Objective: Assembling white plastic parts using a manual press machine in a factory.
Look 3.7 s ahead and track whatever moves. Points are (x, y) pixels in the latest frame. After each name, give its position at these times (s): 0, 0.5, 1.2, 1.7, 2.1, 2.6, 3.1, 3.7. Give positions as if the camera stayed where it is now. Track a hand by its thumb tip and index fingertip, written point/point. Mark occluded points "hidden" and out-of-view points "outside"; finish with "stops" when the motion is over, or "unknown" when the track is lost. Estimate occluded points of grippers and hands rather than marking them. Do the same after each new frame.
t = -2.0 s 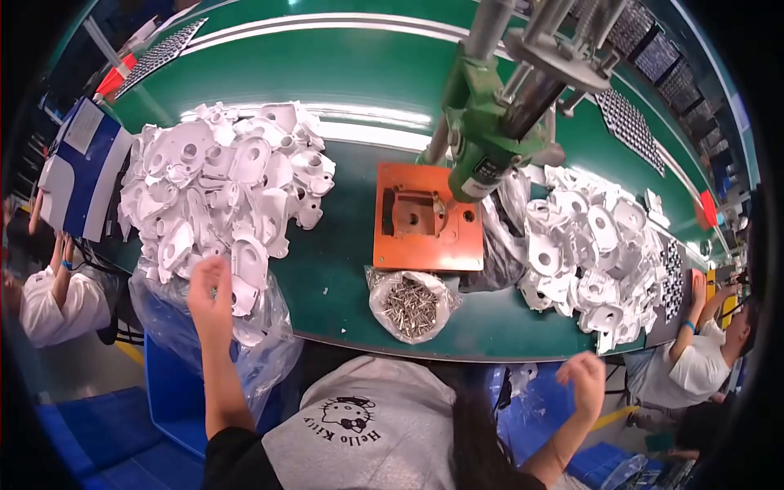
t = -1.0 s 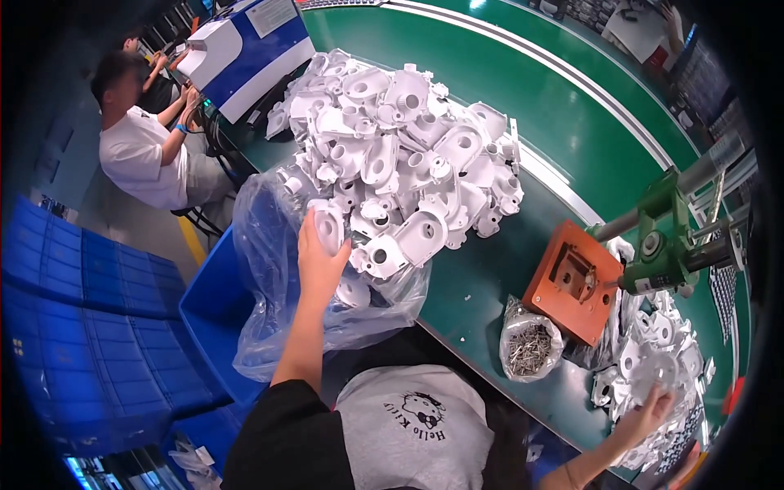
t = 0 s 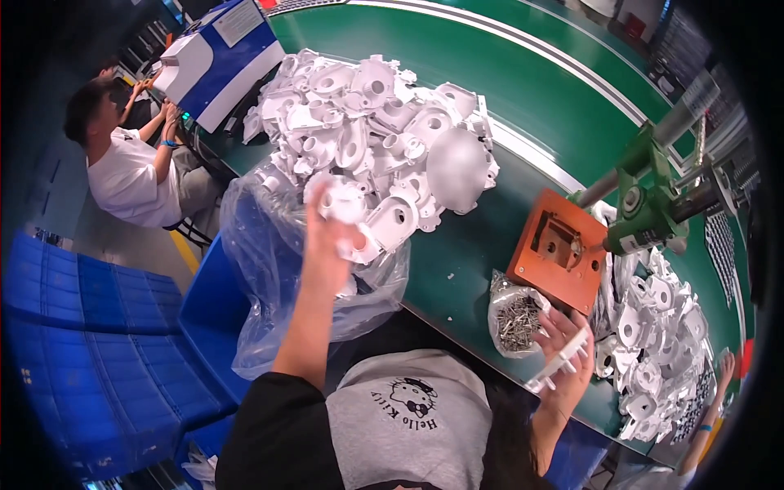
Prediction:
white plastic housing with tube socket: (342, 203) (526, 306) (563, 288) (571, 244) stops
white plastic plate with pegs: (559, 360) (549, 318) (574, 308) (581, 263) (574, 266) stops
left hand: (333, 218)/(330, 185) (506, 314)/(516, 281) (537, 308)/(539, 294) (550, 261)/(556, 253) (549, 261)/(554, 253) (551, 268)/(560, 258) stops
right hand: (576, 343)/(575, 307) (544, 321)/(561, 289) (570, 308)/(590, 280) (605, 237)/(606, 233) (619, 252)/(623, 241) (579, 265)/(582, 256) (564, 315)/(567, 300) (544, 317)/(546, 309)

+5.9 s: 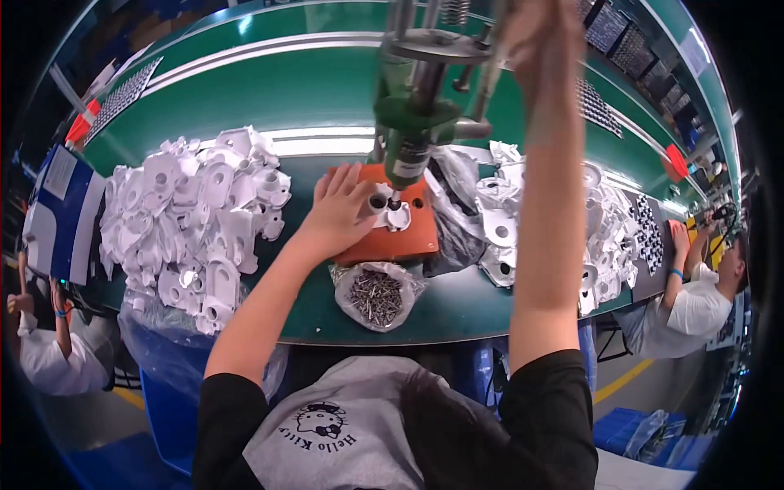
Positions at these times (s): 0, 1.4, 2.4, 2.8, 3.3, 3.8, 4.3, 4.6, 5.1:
white plastic housing with tube socket: (385, 206) (376, 70) hidden hidden hidden hidden hidden hidden hidden
white plastic plate with pegs: (397, 219) (378, 77) hidden hidden hidden hidden hidden hidden hidden
white plastic housing with tube socket: hidden (276, 146) (356, 277) (388, 255) (404, 249) (406, 250) (377, 208) (389, 202) (388, 203)
white plastic plate with pegs: hidden hidden (391, 281) (406, 265) (421, 250) (422, 250) (395, 218) (407, 215) (404, 220)
metal press lever with red knob: (492, 67) (453, 12) stops
left hand: (374, 221)/(375, 184) (273, 155)/(268, 150) (337, 245)/(344, 233) (372, 267)/(370, 234) (380, 291)/(377, 253) (407, 291)/(395, 261) (353, 234)/(358, 222) (366, 229)/(371, 215) (378, 231)/(373, 224)
right hand: outside (512, 252)/(527, 210) (380, 320)/(403, 222) (383, 278)/(408, 228) (408, 262)/(421, 224) (419, 251)/(421, 219) (448, 172)/(448, 169) (439, 170)/(443, 169) (447, 174)/(449, 168)

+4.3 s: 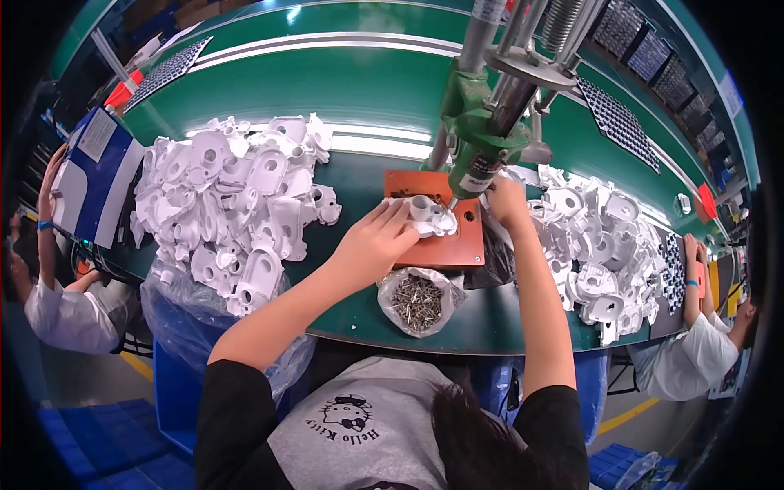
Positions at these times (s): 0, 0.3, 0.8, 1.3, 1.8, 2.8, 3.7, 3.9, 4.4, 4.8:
left hand: (399, 237)/(406, 225) (411, 232)/(417, 220) (422, 236)/(418, 228) (423, 233)/(419, 227) (423, 234)/(422, 220) stops
right hand: (491, 186)/(491, 183) (482, 182)/(485, 181) (492, 188)/(494, 183) (457, 211)/(462, 186) (431, 302)/(429, 295) (428, 309)/(426, 303) (433, 297)/(429, 290) (431, 295)/(423, 288) (463, 237)/(465, 223) (467, 213)/(463, 188)

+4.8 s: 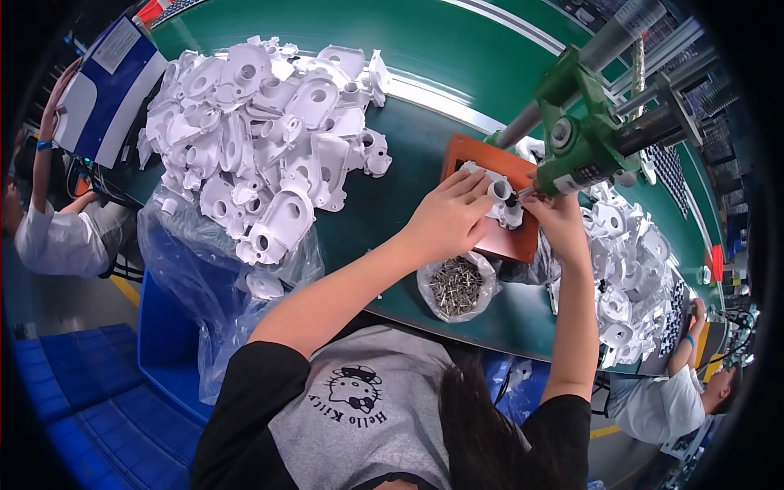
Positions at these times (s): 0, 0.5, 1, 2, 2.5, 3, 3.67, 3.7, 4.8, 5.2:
white plastic housing with tube socket: (499, 194) (498, 192) (497, 189) (502, 196) (497, 191) (524, 204) (475, 79) (530, 109) stops
white plastic plate with pegs: (510, 217) (508, 213) (506, 209) (510, 218) (510, 215) (539, 229) (481, 88) (530, 118) stops
white plastic housing with tube socket: (374, 152) (374, 152) (374, 152) (374, 152) (374, 152) (374, 152) (374, 152) (374, 152) (469, 184) (501, 259)
white plastic plate with pegs: hidden hidden hidden hidden hidden hidden (589, 288) (588, 287) (570, 274) (511, 270)
metal press lever with red knob: (638, 66) (638, 66) (638, 66) (649, 96) (652, 262) (687, 131) (643, 57) stops
left hand: (480, 213)/(485, 199) (482, 213)/(481, 202) (480, 217)/(482, 204) (484, 223)/(487, 205) (480, 222)/(485, 202) (481, 196)/(495, 169) (447, 116)/(440, 85) (432, 131)/(431, 99) (457, 204)/(460, 164) (488, 286)/(490, 236)
right hand: (526, 204)/(528, 177) (524, 198)/(525, 175) (519, 197)/(521, 172) (642, 81)/(618, 80) (693, 322)/(689, 345) unknown

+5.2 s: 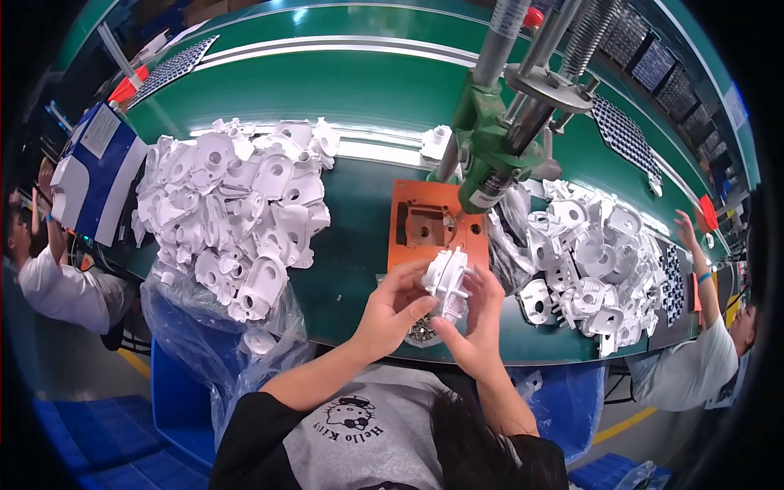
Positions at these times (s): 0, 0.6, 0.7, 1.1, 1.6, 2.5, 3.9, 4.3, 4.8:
white plastic housing with tube socket: (441, 279) (434, 232) (440, 223) stops
white plastic plate with pegs: (456, 287) (449, 246) (457, 236) stops
small black plastic piece: hidden hidden hidden hidden (475, 224) (468, 226) (448, 227) stops
left hand: (435, 305)/(430, 261) (423, 256)/(429, 241) (429, 246)/(433, 234) (429, 244)/(436, 231) (429, 248)/(436, 232) (436, 255)/(440, 233) (438, 253)/(433, 234) (437, 256)/(430, 238) (436, 253)/(428, 239)
right hand: (430, 323)/(472, 261) (498, 190)/(497, 188) (491, 187)/(490, 187) (500, 194)/(502, 190) (483, 219)/(482, 219) (475, 221)/(474, 216) (423, 318)/(425, 311) (424, 315)/(425, 309) (468, 299)/(470, 302)

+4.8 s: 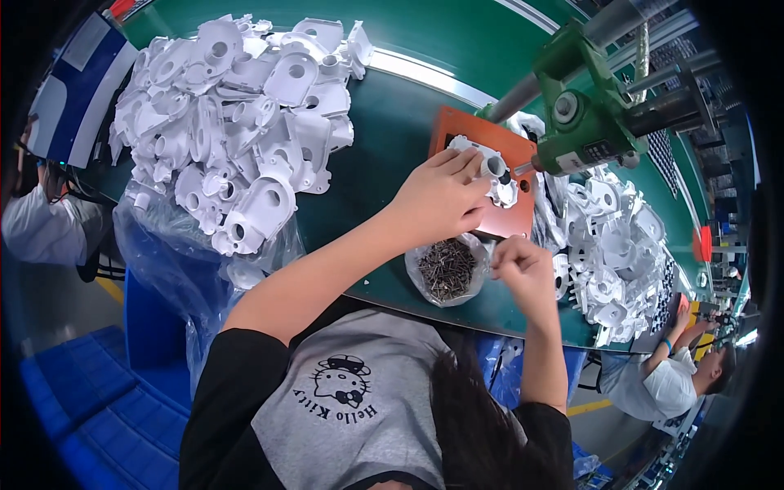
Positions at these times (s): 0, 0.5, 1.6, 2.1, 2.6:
right hand: (503, 263)/(505, 268) (528, 213)/(529, 212) (461, 262)/(465, 254) (487, 251)/(485, 244) (516, 176)/(515, 172)

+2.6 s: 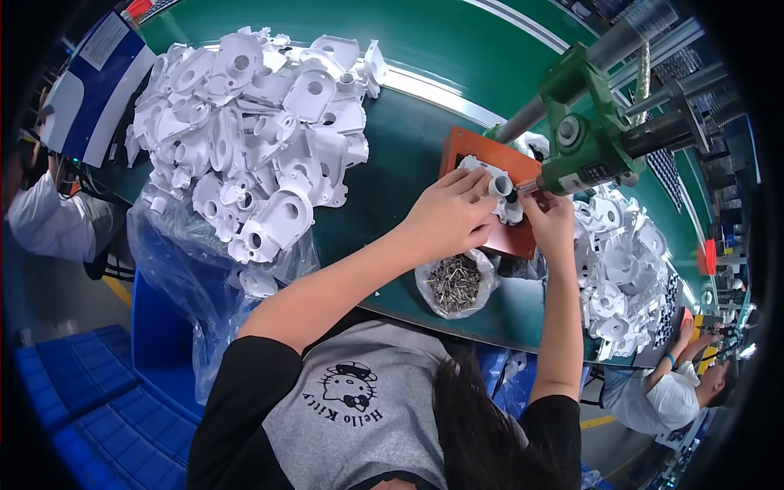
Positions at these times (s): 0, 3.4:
metal press lever with red knob: (642, 76) (689, 94)
left hand: (486, 219)/(484, 201) (480, 207)/(484, 160)

